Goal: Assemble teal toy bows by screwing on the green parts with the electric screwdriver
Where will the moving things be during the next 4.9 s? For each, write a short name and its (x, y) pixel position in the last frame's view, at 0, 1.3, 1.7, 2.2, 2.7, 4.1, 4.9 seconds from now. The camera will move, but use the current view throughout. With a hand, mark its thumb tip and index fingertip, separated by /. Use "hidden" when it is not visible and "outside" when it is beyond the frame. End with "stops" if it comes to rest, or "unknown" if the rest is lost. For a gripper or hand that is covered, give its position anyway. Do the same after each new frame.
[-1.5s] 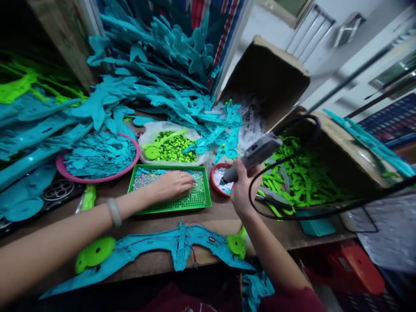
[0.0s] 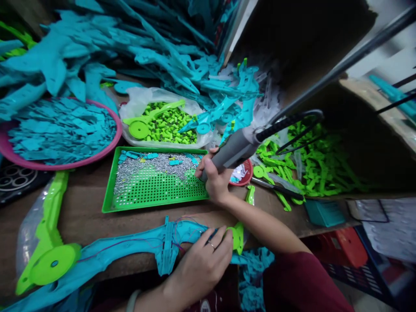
grey electric screwdriver: (233, 151) (300, 156) (303, 162) (248, 159) (238, 156) (245, 160) (361, 217)
left hand: (227, 256)/(233, 242) (225, 255)/(235, 240) (198, 209)/(200, 191) (198, 228)/(206, 213) (230, 257)/(237, 236) (226, 260)/(234, 241) (224, 259)/(235, 240)
right hand: (203, 158)/(208, 152) (259, 168)/(253, 153) (258, 181)/(246, 157) (212, 167)/(214, 155) (206, 165)/(209, 154) (207, 167)/(211, 154) (307, 201)/(305, 188)

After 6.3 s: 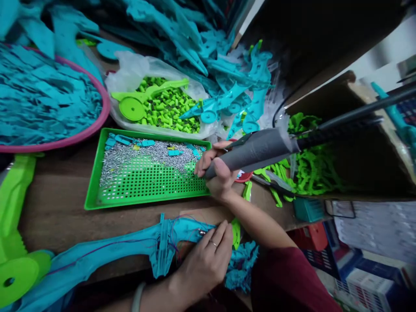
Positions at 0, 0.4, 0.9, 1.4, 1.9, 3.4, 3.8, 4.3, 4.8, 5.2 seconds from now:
grey electric screwdriver: (252, 153) (346, 176) (344, 287) (338, 249) (287, 114) stops
teal bow half with wires: (161, 243) (174, 245) (187, 251) (183, 274) (165, 248) (155, 266) (142, 281) (146, 279) (145, 276) (146, 270)
green bow arm with clear blade: (239, 218) (240, 230) (252, 217) (252, 226) stops
left hand: (225, 250)/(234, 233) (224, 252)/(233, 234) (226, 252)/(235, 237) (229, 259)/(236, 240) (169, 228)/(175, 228) (171, 267)/(184, 255) (175, 258)/(183, 253) (178, 252)/(184, 246) (177, 250)/(179, 248) (176, 249)/(179, 248)
right hand: (216, 159)/(218, 148) (280, 181)/(276, 163) (288, 268)/(291, 244) (303, 277)/(293, 244) (177, 294)/(186, 272) (185, 230)/(185, 235) (190, 237)/(187, 242) (192, 251)/(188, 249) (197, 243)/(195, 239) (202, 232)/(197, 235)

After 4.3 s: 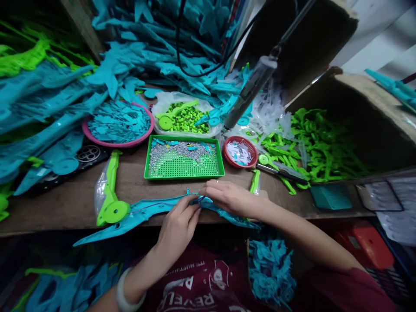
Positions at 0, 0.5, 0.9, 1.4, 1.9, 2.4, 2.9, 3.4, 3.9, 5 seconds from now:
teal bow half with wires: (181, 203) (176, 203) (176, 201) (165, 201) (157, 199) (166, 193) (195, 194) (200, 196) (191, 209) (198, 198)
left hand: (198, 209)/(202, 207) (198, 209)/(200, 211) (197, 209)/(199, 209) (196, 207)/(202, 202) (193, 213)/(204, 206) (193, 213)/(206, 203) (193, 210)/(204, 202) (195, 206)/(198, 206) (198, 216)/(204, 205) (201, 206)/(205, 194)
right hand: (207, 201)/(205, 204) (211, 200)/(210, 202) (215, 199)/(211, 201) (210, 193)/(206, 197) (198, 195)/(199, 199) (205, 200)/(197, 197) (210, 203)/(210, 206) (212, 211)/(210, 209) (220, 202)/(213, 199) (219, 202)/(213, 195)

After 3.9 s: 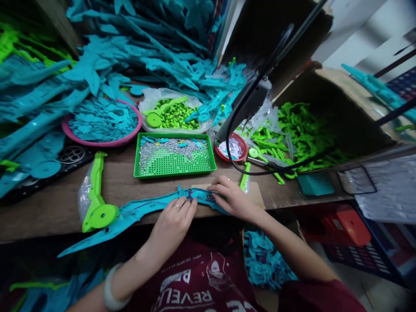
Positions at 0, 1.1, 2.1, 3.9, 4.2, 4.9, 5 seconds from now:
teal bow half with wires: (177, 198) (184, 187) (203, 192) hidden (221, 192) stops
teal bow cover half: hidden hidden hidden (218, 88) (220, 84) (242, 79) (222, 75)
left hand: (191, 210)/(197, 199) (194, 201)/(197, 189) (193, 208)/(196, 197) unknown
right hand: (212, 195)/(205, 193) (211, 196)/(205, 189) (200, 172)/(199, 170) (225, 84)/(227, 79) (221, 86)/(222, 79) (262, 52)/(252, 55) (235, 48)/(225, 52)

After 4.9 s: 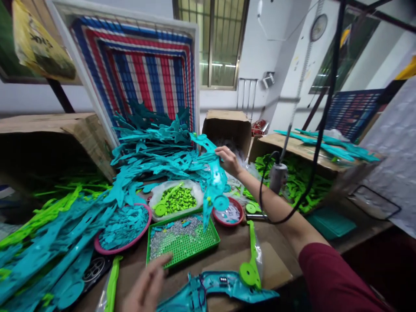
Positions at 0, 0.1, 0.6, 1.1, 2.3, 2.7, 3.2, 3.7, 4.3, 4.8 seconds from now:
teal bow cover half: (213, 169) (199, 176) (136, 283) outside (185, 300) (183, 299) (196, 298) (194, 300) (191, 299) (196, 294)
green bow arm with clear blade: (254, 257) (254, 257) (254, 257) (254, 257) (254, 257) (254, 257) (254, 257) (254, 257) (254, 257) (251, 249)
left hand: (175, 272)/(181, 251) (157, 231)/(172, 219) (141, 267)/(161, 262) unknown
right hand: (217, 155)/(214, 157) (201, 164)/(197, 165) (140, 233)/(134, 232) unknown

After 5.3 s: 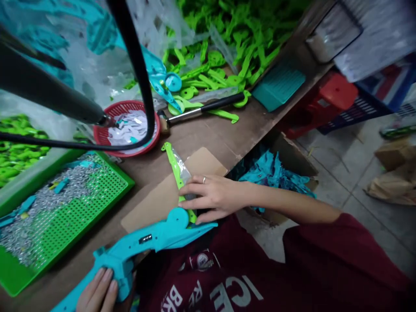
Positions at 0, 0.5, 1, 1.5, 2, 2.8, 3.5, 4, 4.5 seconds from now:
grey electric screwdriver: (46, 88) (46, 88) (46, 88) (46, 88) (46, 88) (46, 88) (46, 88) outside outside
teal bow cover half: (111, 264) (108, 267) (115, 262) (119, 258) (115, 269) outside (97, 291) (115, 264) (121, 258)
green bow arm with clear blade: (180, 178) (169, 175) (158, 180) (164, 183) (164, 183) (164, 183) (164, 183) (164, 183) hidden
right hand: (197, 225)/(180, 207) (190, 225)/(176, 206) (196, 209)/(184, 206) (205, 241)/(203, 215) (139, 276)/(102, 276) (156, 256)/(110, 297) (88, 245)/(63, 223) outside outside

